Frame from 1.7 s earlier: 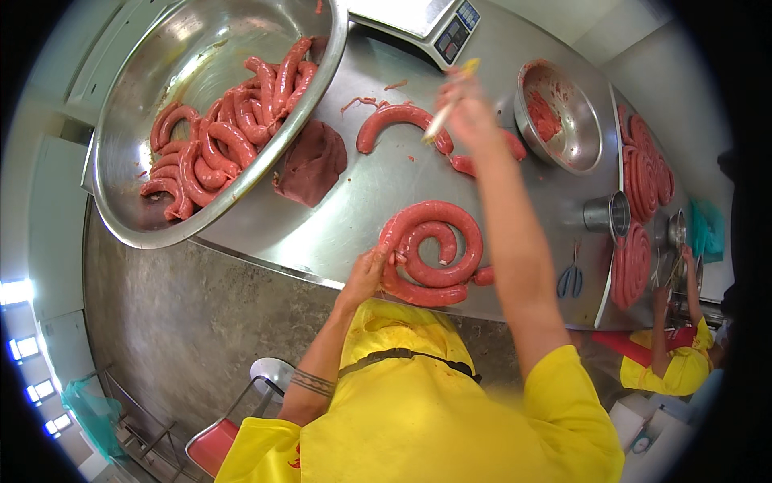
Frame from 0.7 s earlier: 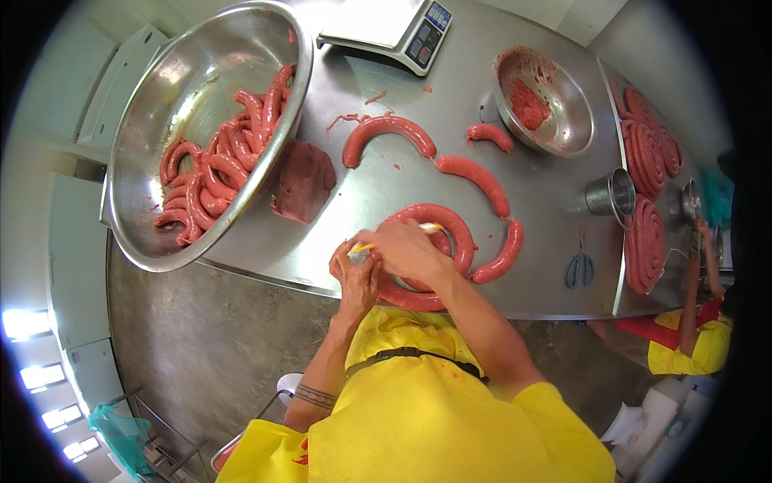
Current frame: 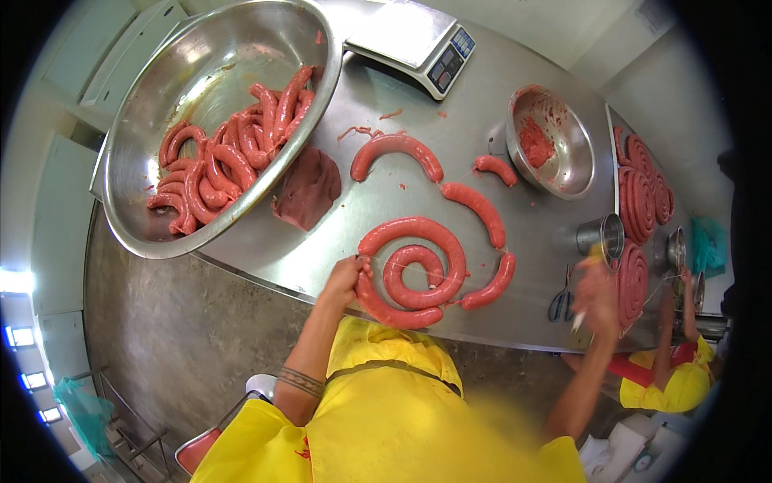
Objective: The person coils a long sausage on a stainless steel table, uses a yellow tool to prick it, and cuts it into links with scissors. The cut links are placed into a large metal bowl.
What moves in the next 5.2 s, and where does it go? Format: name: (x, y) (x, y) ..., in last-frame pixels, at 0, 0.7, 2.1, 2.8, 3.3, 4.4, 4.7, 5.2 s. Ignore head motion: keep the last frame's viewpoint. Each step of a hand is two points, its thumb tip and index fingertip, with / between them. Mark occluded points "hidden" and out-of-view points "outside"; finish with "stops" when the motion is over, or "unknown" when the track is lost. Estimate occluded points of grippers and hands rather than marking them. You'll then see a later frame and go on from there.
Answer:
yellow netting needle with twine: (587, 287) (501, 245) (417, 242) (594, 262) (447, 303) (394, 325) (418, 128) (487, 300)
long linked sausage: (417, 227) (411, 220) (397, 220) (399, 229) (390, 223) (395, 225) (408, 230) (397, 228)
left hand: (365, 258)/(369, 260) (358, 262)/(359, 264) (351, 264)/(351, 261) (337, 258)/(339, 259) (336, 259)/(348, 261) (347, 259)/(361, 259) (378, 284)/(377, 288) (351, 264)/(357, 264)
right hand: (593, 277)/(584, 277) (493, 236)/(489, 229) (419, 255)/(413, 236) (587, 233)/(576, 238) (470, 271)/(466, 260) (396, 312)/(381, 311) (424, 101)/(412, 98) (485, 269)/(481, 259)

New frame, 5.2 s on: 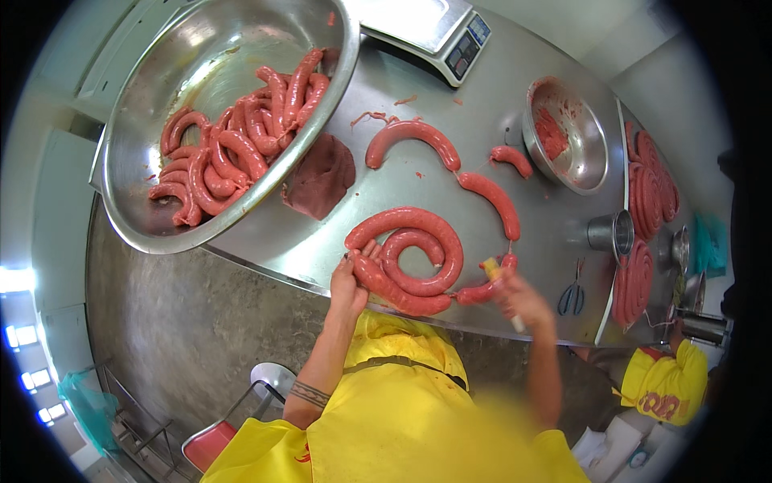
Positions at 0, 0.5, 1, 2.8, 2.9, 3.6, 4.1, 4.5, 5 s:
yellow netting needle with twine: (503, 293) (384, 244) (396, 232) (559, 307) (565, 301) (597, 295) (523, 311) (548, 291) (504, 280)
long linked sausage: (413, 217) (412, 212) (420, 214) (488, 251) (479, 240) (478, 230) (487, 227) (486, 230) (492, 230)
left hand: (364, 254)/(371, 254) (366, 258)/(367, 257) (352, 260)/(352, 255) (485, 157)/(482, 161) (466, 152)/(460, 150) (477, 308)/(473, 311) (482, 290)/(480, 287) (487, 291)/(484, 297) (484, 287)/(484, 286)
right hand: (502, 263)/(498, 252) (404, 244)/(401, 237) (387, 252)/(378, 235) (569, 295)/(563, 289) (576, 289)/(570, 282) (608, 283)/(598, 276) (520, 311)/(521, 302) (556, 293)/(549, 284) (496, 294)/(497, 281)

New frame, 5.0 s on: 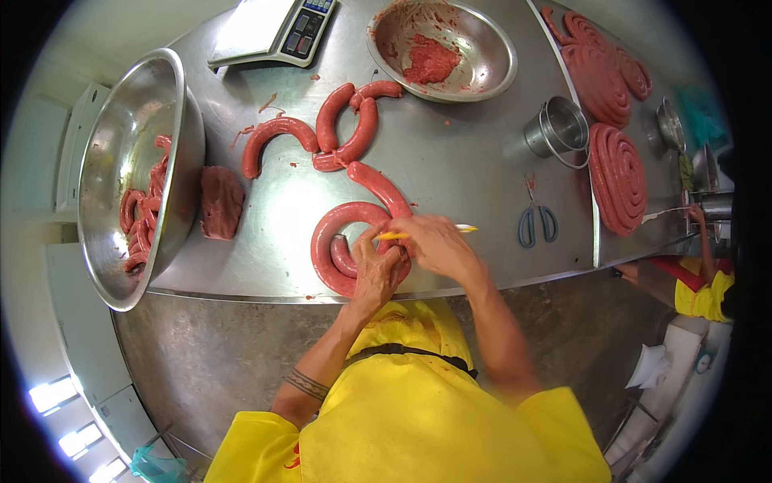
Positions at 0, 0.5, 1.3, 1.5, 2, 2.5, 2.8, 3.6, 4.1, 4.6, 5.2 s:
yellow netting needle with twine: (422, 233) (494, 304) (475, 284) (394, 258) (499, 264) (420, 241) (494, 196) (431, 238) (530, 207) (474, 281) (504, 215)
long linked sausage: (380, 186) (391, 175) (389, 174) (384, 192) (390, 198) (389, 187) (395, 199) (390, 190) (404, 197) (401, 183) (396, 201)
left hand: (394, 250)/(395, 248) (399, 247)/(402, 246) (397, 247)/(401, 245) (399, 250)/(402, 246) (408, 265)/(408, 268) (402, 246)/(418, 260) (412, 255)/(417, 264) (409, 254)/(404, 242) (430, 255)/(427, 257) (410, 247)/(412, 251) (416, 262)/(413, 262)
right hand: (418, 252)/(414, 238) (479, 286)/(474, 284) (467, 266)/(465, 260) (411, 258)/(404, 247) (521, 233)/(511, 243) (417, 230)/(409, 237) (495, 173)/(483, 180) (416, 246)/(414, 235) (549, 182)/(535, 184) (467, 262)/(467, 250) (510, 183)/(504, 188)

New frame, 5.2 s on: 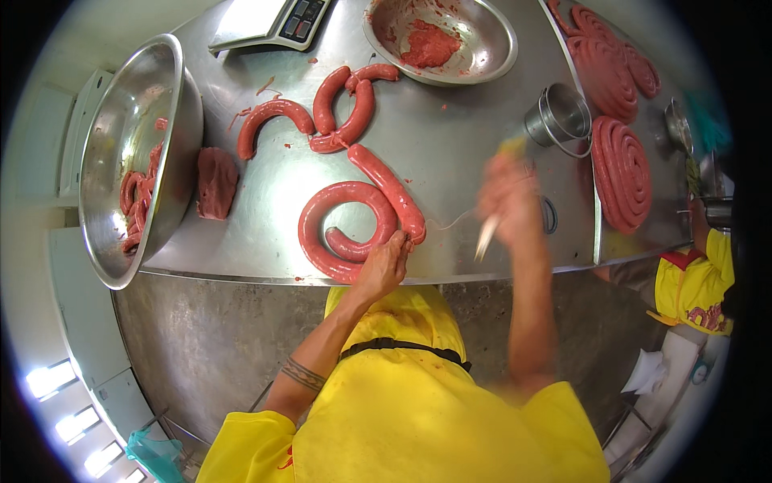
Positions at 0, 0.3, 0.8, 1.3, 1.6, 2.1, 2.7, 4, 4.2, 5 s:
yellow netting needle with twine: (498, 200) (612, 203) (414, 297) (302, 173) (432, 268) (330, 314) (360, 323) (389, 275) (299, 214) (453, 288)
long linked sausage: (388, 184) (385, 179) (396, 173) (392, 165) (386, 165) (388, 165) (384, 164) (394, 165) stops
left hand: (407, 246)/(404, 247) (394, 255)/(394, 246) (300, 219)/(306, 230) (285, 246)/(307, 253) (297, 243)/(315, 244) (294, 232)/(308, 240) (292, 229)/(305, 244) (297, 241)/(302, 245) (281, 239)/(282, 229) (297, 228)/(303, 227)
right hand: (505, 167)/(499, 173) (637, 174)/(626, 177) (407, 299)/(412, 292) (293, 148)/(290, 153) (420, 254)/(417, 260) (321, 334)/(334, 327) (352, 334)/(362, 331) (376, 266)/(379, 257) (287, 229)/(284, 218) (438, 267)/(441, 257)

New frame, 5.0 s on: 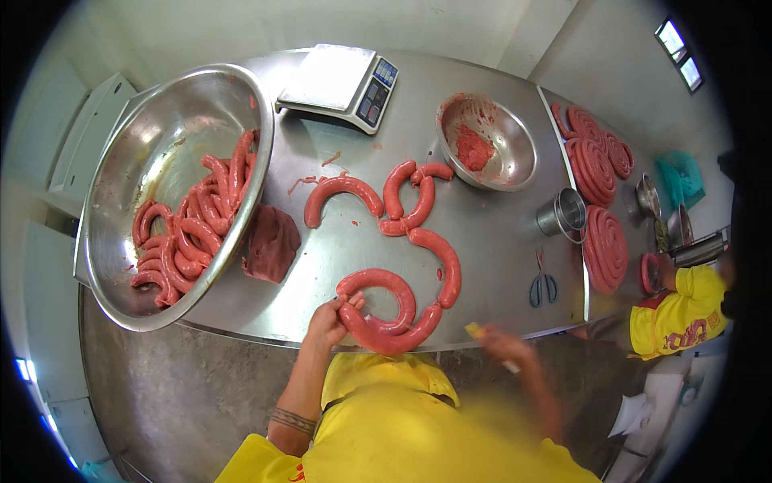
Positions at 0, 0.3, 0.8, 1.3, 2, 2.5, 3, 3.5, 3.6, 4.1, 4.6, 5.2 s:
yellow netting needle with twine: (492, 347) (326, 304) (479, 341) (377, 280) (471, 335) (497, 322) (531, 284) (560, 254) (575, 273) (451, 307) (450, 323) (552, 337)
long linked sausage: (444, 251) (444, 253) (440, 251) (440, 252) (435, 254) (426, 254) (396, 245) (385, 264) (396, 270) (391, 260) (387, 269) (394, 265)
left hand: (350, 299)/(355, 299) (336, 306)/(338, 305) (339, 299)/(339, 297) (327, 311)/(332, 314) (422, 300)/(408, 287) (435, 187)/(435, 202) (409, 330)/(408, 314) (421, 336)/(415, 336) (422, 325)/(426, 330) (408, 314)/(408, 308) (417, 317)/(414, 323) (405, 314)/(407, 324)
right hand: (482, 332)/(480, 324) (339, 316)/(332, 307) (471, 324)/(469, 320) (381, 267)/(374, 261) (475, 317)/(467, 326) (501, 308)/(492, 313) (537, 265)/(528, 272) (572, 234)/(562, 237) (591, 255)/(581, 255) (449, 307)/(448, 298) (441, 318)/(433, 327) (562, 315)/(552, 321)

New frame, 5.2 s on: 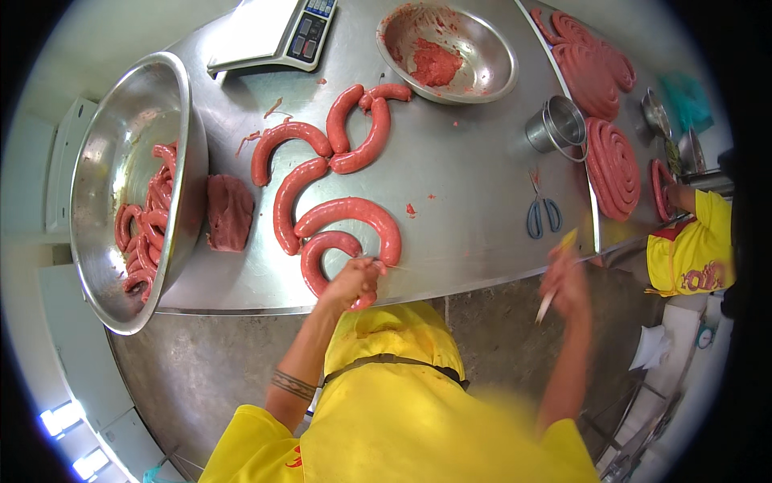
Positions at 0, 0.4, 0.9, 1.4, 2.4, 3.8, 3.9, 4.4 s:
yellow netting needle with twine: (556, 278) (364, 264) (505, 321) (426, 257) (412, 214) (337, 217) (343, 220) (401, 284)
long linked sausage: (357, 208) (348, 211) (351, 203) (353, 214) (360, 209) (376, 196) (380, 198) (373, 196)
left hand: (378, 262)/(382, 273) (372, 267)/(371, 267) (378, 267)/(385, 276) (396, 285)/(397, 286) (301, 320)/(304, 300) (295, 313)/(302, 324) (289, 301)/(297, 311) (366, 138)/(341, 127)
right hand: (566, 251)/(556, 258) (387, 274)/(381, 258) (499, 298)/(495, 303) (423, 247)/(413, 234) (394, 220)/(400, 197) (307, 215)/(327, 197) (314, 217)/(334, 200) (381, 282)/(388, 282)

